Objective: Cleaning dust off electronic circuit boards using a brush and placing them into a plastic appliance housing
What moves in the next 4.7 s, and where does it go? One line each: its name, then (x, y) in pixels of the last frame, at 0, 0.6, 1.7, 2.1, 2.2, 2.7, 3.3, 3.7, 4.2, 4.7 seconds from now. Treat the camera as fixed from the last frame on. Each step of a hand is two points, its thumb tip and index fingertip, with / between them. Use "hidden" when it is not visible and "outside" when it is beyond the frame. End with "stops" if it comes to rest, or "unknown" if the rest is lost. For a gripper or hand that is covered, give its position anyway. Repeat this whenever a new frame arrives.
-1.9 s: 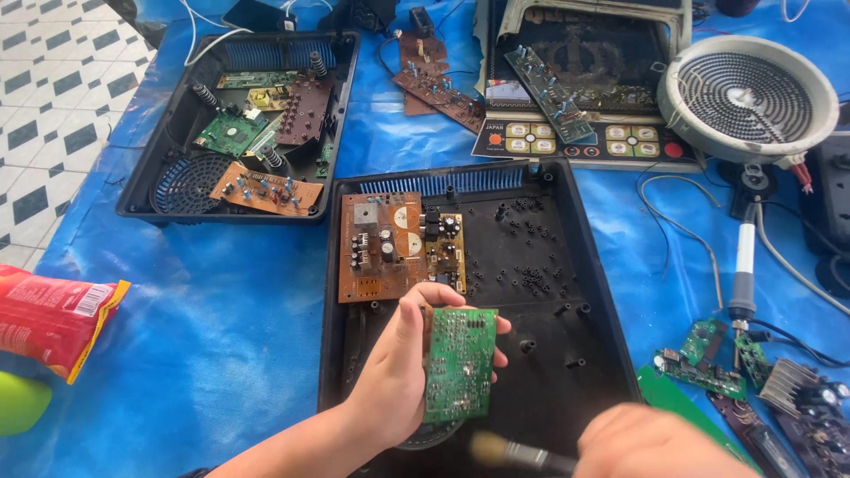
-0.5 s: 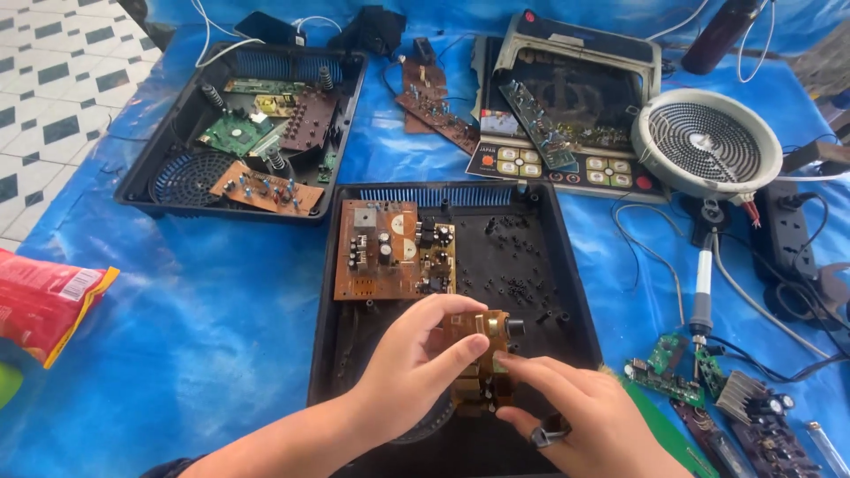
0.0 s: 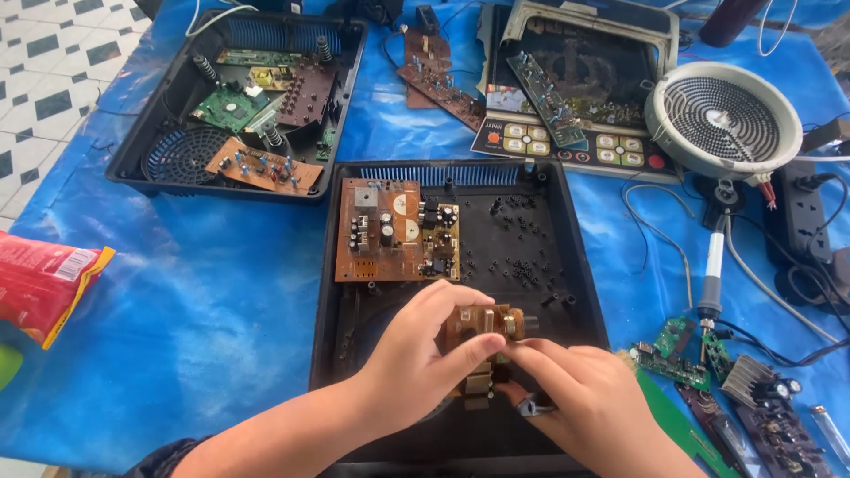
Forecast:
small tan circuit board with green underside: (478, 353) (500, 244) (486, 252) stops
paintbrush with black handle: (534, 406) (536, 258) (524, 260) stops
left hand: (498, 339)/(494, 313) (442, 287)/(454, 276) (430, 296)/(449, 255) (431, 297)/(449, 256) (431, 297)/(449, 256) (426, 295)/(455, 261) (431, 293)/(457, 270) (434, 298)/(456, 274) stops
right hand: (504, 385)/(506, 348) (521, 272)/(520, 239) (509, 269)/(502, 239) (507, 271)/(501, 241) (507, 271)/(501, 241) (509, 270)/(500, 242) (506, 275)/(499, 247) stops

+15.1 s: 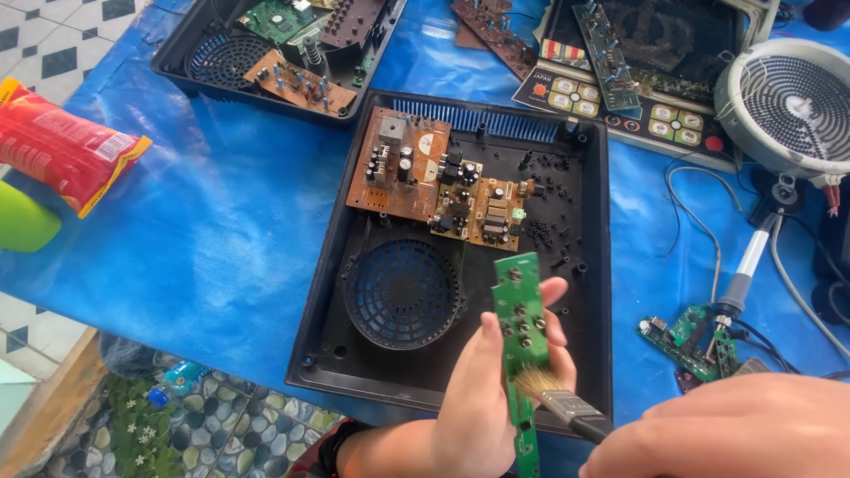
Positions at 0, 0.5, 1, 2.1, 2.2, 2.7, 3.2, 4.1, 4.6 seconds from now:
long narrow green circuit board: (523, 356) (521, 354) (516, 356) (575, 316) (591, 289) (567, 265) (542, 256) (469, 255) (482, 241)
paintbrush with black handle: (591, 426) hidden hidden (711, 369) (728, 356) (702, 291) (675, 246) (567, 239) (587, 243)
left hand: (490, 313)/(556, 285) (493, 309)/(562, 288) (488, 307)/(547, 281) (544, 336)/(624, 290) (550, 328)/(635, 280) (562, 239)/(610, 271) (573, 196)/(579, 271) (499, 197)/(524, 230) (499, 191)/(518, 232)

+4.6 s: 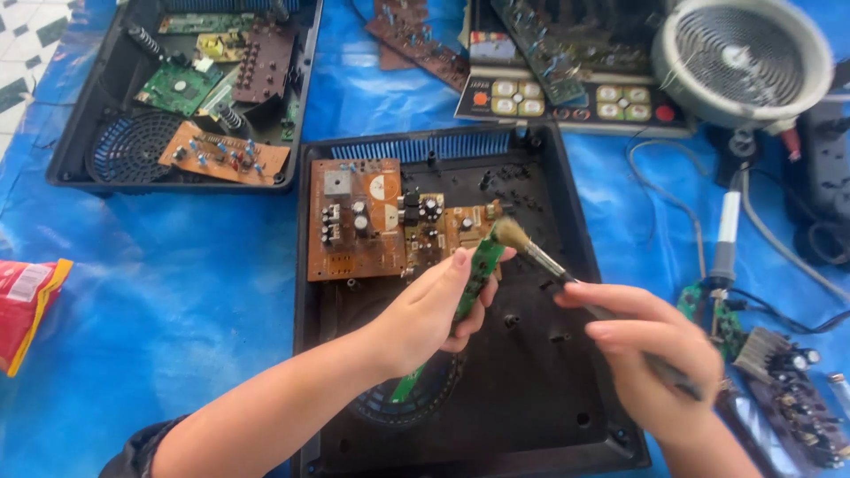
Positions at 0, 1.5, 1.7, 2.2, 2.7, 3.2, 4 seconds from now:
long narrow green circuit board: (464, 301) (468, 327) (466, 319) (452, 322) (448, 311) (451, 315) (457, 327)
paintbrush with black handle: (578, 291) (557, 341) (558, 336) (501, 428) (490, 417) (541, 355) (515, 391)
left hand: (468, 246)/(499, 280) (472, 266)/(528, 261) (470, 265)/(525, 267) (456, 249)/(502, 273) (443, 243)/(488, 269) (457, 257)/(502, 273) (466, 260)/(511, 287)
right hand: (608, 341)/(588, 339) (617, 422)/(569, 408) (606, 430)/(560, 417) outside outside (611, 465)/(563, 442) outside/(507, 467)

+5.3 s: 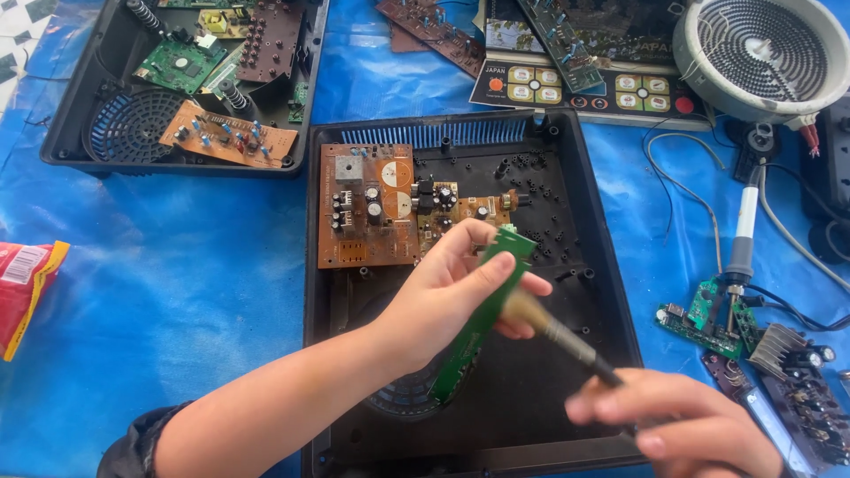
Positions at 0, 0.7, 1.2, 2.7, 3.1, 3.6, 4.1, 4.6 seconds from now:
long narrow green circuit board: (482, 316) (492, 314) (494, 315) (470, 266) (455, 255) (416, 241) (468, 272) (539, 329)
paintbrush with black handle: (604, 372) (539, 384) (590, 353) (517, 398) (516, 388) (537, 383) (637, 326) (607, 326)
left hand: (511, 262)/(509, 264) (487, 242)/(568, 257) (489, 252)/(563, 278) (468, 227)/(505, 192) (445, 221)/(475, 174) (380, 213)/(383, 151) (460, 248)/(449, 226) (537, 328)/(525, 308)
right hand: (653, 474)/(624, 445) outside/(518, 426) outside/(568, 453) outside/(522, 474) (557, 471)/(515, 467) (611, 433)/(548, 432) (600, 390)/(609, 376) (552, 363)/(560, 340)

